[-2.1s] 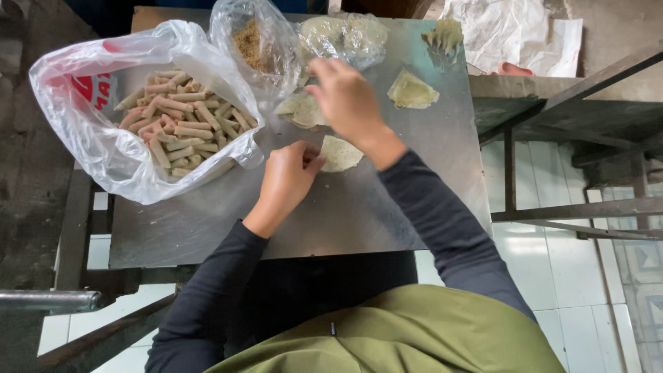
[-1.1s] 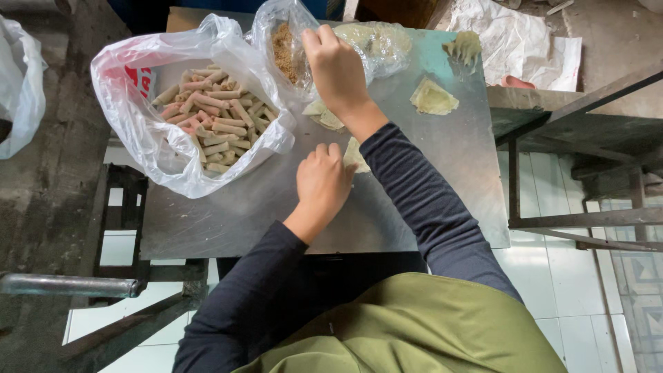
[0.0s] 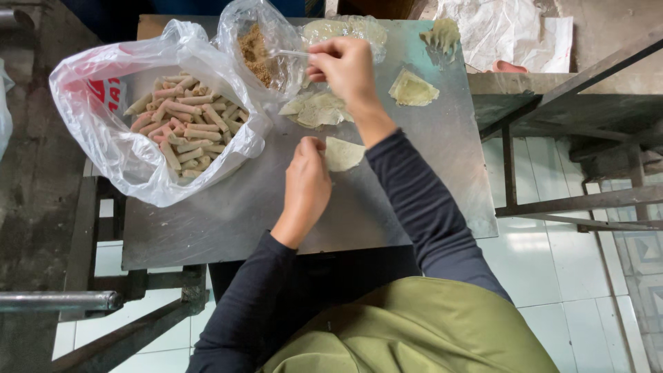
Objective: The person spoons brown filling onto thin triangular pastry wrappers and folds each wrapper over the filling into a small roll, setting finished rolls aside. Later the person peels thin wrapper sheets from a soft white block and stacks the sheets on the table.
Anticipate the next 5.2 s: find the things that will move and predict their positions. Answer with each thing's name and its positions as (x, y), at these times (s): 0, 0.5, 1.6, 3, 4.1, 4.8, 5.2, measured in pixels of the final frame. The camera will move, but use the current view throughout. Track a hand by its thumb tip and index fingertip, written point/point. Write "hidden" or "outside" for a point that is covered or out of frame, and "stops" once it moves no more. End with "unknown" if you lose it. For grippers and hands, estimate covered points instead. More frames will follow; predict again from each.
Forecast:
clear plastic spoon: (290, 53) (345, 158) (362, 171) (268, 70) stops
triangular pastry wrapper: (343, 154) (326, 172) (326, 171) (323, 169) (322, 171) (317, 162) (315, 158)
left hand: (318, 160)/(318, 146) (303, 176)/(296, 161) (296, 173)/(300, 163) (318, 188)/(320, 178) (319, 173)/(312, 169) (317, 167)/(311, 166) (312, 163)/(307, 165)
right hand: (312, 51)/(308, 47) (377, 159)/(373, 154) (407, 179)/(388, 171) (339, 173)/(345, 164) (331, 171)/(329, 160) (325, 164)/(328, 157) (320, 159)/(328, 156)

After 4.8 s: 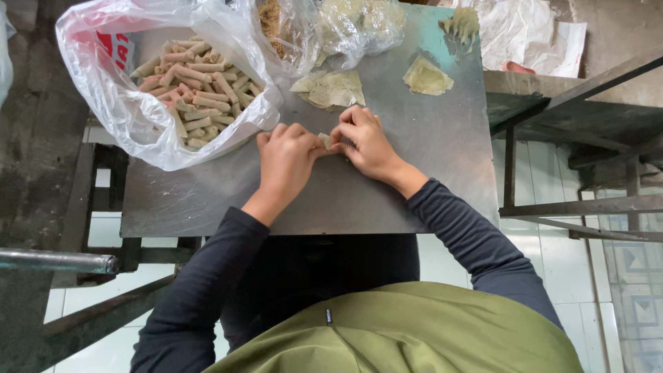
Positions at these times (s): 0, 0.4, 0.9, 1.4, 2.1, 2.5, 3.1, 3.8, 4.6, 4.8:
clear plastic spoon: (284, 44) (284, 44) (284, 44) (284, 44) (284, 44) (284, 44) (284, 44) (276, 42) (280, 23) (293, 27)
triangular pastry wrapper: (325, 143) (322, 139) (321, 137) (323, 125) hidden hidden hidden hidden hidden hidden
triangular pastry wrapper: (427, 77) (427, 77) (427, 77) (427, 77) (421, 72) (420, 69) (467, 54) hidden hidden (378, 135)
left hand: (324, 149)/(318, 148) (319, 145)/(313, 147) (313, 134)/(307, 134) (315, 117)/(308, 115) (220, 48)/(202, 32) (400, 78)/(398, 73) (402, 74)/(402, 74) (366, 134)/(355, 133) (365, 132)/(359, 126) (364, 133)/(359, 121)
right hand: (332, 147)/(335, 140) (327, 142)/(335, 139) (325, 133)/(330, 131) (374, 72)/(379, 74) (419, 95)/(423, 86) (414, 90)/(419, 83) (472, 49)/(472, 53) (291, 51)/(295, 45) (293, 30)/(293, 29) (305, 33)/(307, 29)

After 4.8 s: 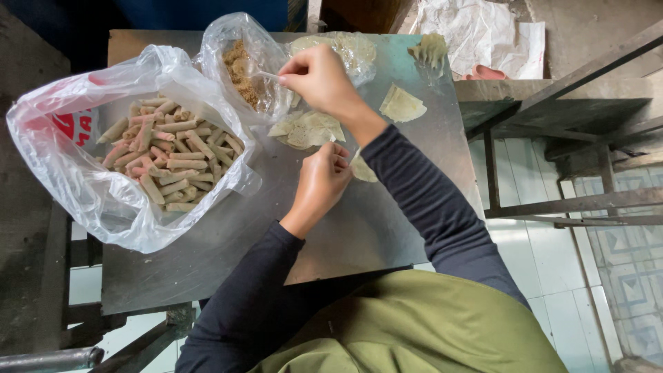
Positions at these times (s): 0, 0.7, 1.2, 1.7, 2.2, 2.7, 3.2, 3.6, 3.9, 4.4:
clear plastic spoon: (265, 75) (386, 170) (385, 174) (374, 129) (256, 91) (312, 99) (393, 168) (392, 163) (289, 71) hidden
right hand: (278, 77)/(279, 72) (403, 176)/(401, 171) (417, 191)/(407, 179) (402, 150)/(402, 140) (266, 89)/(266, 90) (341, 109)/(338, 105) (418, 179)/(414, 171) (421, 175)/(412, 168) (315, 84)/(320, 81) (371, 126)/(374, 114)

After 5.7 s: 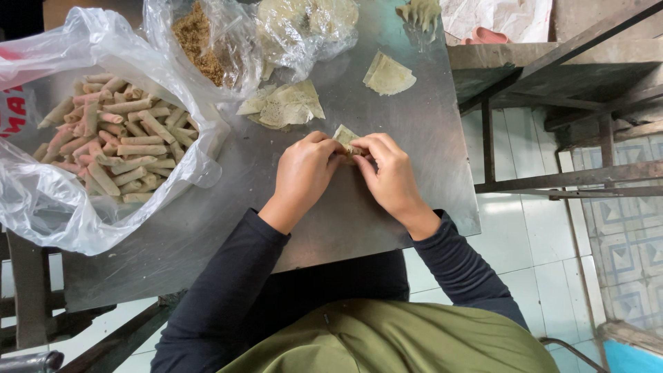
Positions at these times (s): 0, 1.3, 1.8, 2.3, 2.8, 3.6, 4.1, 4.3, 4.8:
triangular pastry wrapper: (347, 142) (344, 138) (345, 135) (345, 137) (345, 134) (343, 126) (346, 119) (344, 119) (343, 107)
left hand: (341, 158)/(341, 152) (336, 149)/(332, 147) (337, 149)/(334, 147) (337, 148)/(332, 150) (338, 133)/(333, 132) (333, 118)/(324, 116) (337, 106)/(331, 105) (336, 98)/(332, 101) (331, 109)/(333, 108)
right hand: (357, 156)/(356, 142) (353, 144)/(358, 139) (352, 145)/(356, 141) (353, 150)/(358, 142) (348, 135)/(356, 129) (348, 117)/(356, 114) (345, 99)/(350, 95) (356, 126)/(357, 114) (352, 105)/(353, 100)

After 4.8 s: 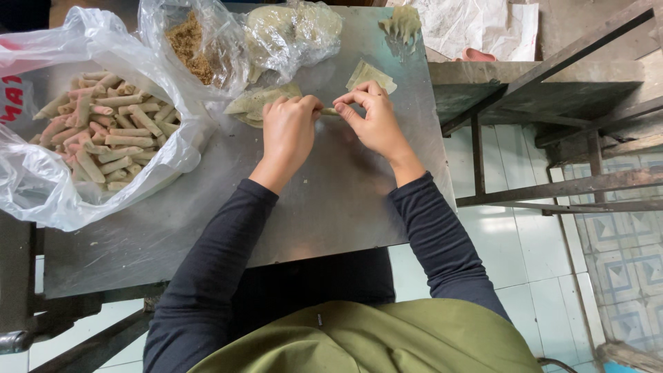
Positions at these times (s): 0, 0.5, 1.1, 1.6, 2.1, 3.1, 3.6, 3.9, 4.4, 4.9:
clear plastic spoon: hidden hidden hidden hidden hidden hidden (205, 18) (204, 29) (240, 34) (332, 146)
triangular pastry wrapper: (328, 111) (329, 105) (167, 75) hidden hidden hidden hidden hidden hidden hidden
triangular pastry wrapper: (371, 77) (371, 77) (371, 77) (364, 80) (431, 61) (306, 155) (298, 156) (296, 158) (304, 155) (304, 156)
triangular pastry wrapper: hidden hidden hidden hidden (388, 79) (336, 123) stops
left hand: (316, 112)/(319, 111) (322, 107)/(322, 105) (155, 112)/(151, 104) (319, 112)/(308, 100) (370, 52)/(365, 52) (294, 153)/(289, 150) (287, 160)/(286, 149) (286, 158)/(286, 148) (292, 156)/(288, 148) (287, 158)/(277, 145)
right hand: (337, 109)/(339, 105) (338, 107)/(335, 102) (376, 88)/(380, 75) (375, 68)/(377, 72) (435, 50)/(436, 44) (269, 62)/(265, 36) (210, 11)/(207, 14) (210, 11)/(204, 12) (276, 20)/(262, 20) (360, 139)/(350, 139)

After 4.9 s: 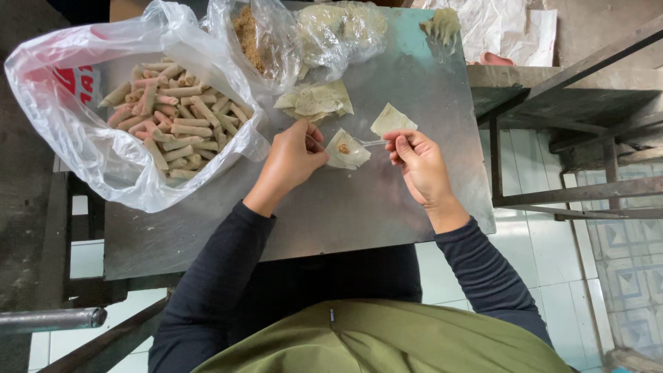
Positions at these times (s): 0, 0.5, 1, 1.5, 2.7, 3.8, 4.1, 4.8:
clear plastic spoon: (370, 143) (365, 155) (375, 155) hidden hidden hidden hidden hidden
left hand: (325, 154)/(315, 140) (324, 155)/(316, 141) (326, 146)/(318, 142) (331, 158)/(329, 145) (335, 167)/(337, 159) (335, 158)/(334, 157) (337, 149)/(335, 146) (338, 149)/(334, 148)
right hand: (399, 138)/(388, 137) (392, 159)/(382, 158) (406, 160)/(394, 158) (279, 40)/outside (366, 155)/(373, 142) (350, 165)/(346, 153) (352, 148)/(351, 141) (350, 152)/(354, 145)

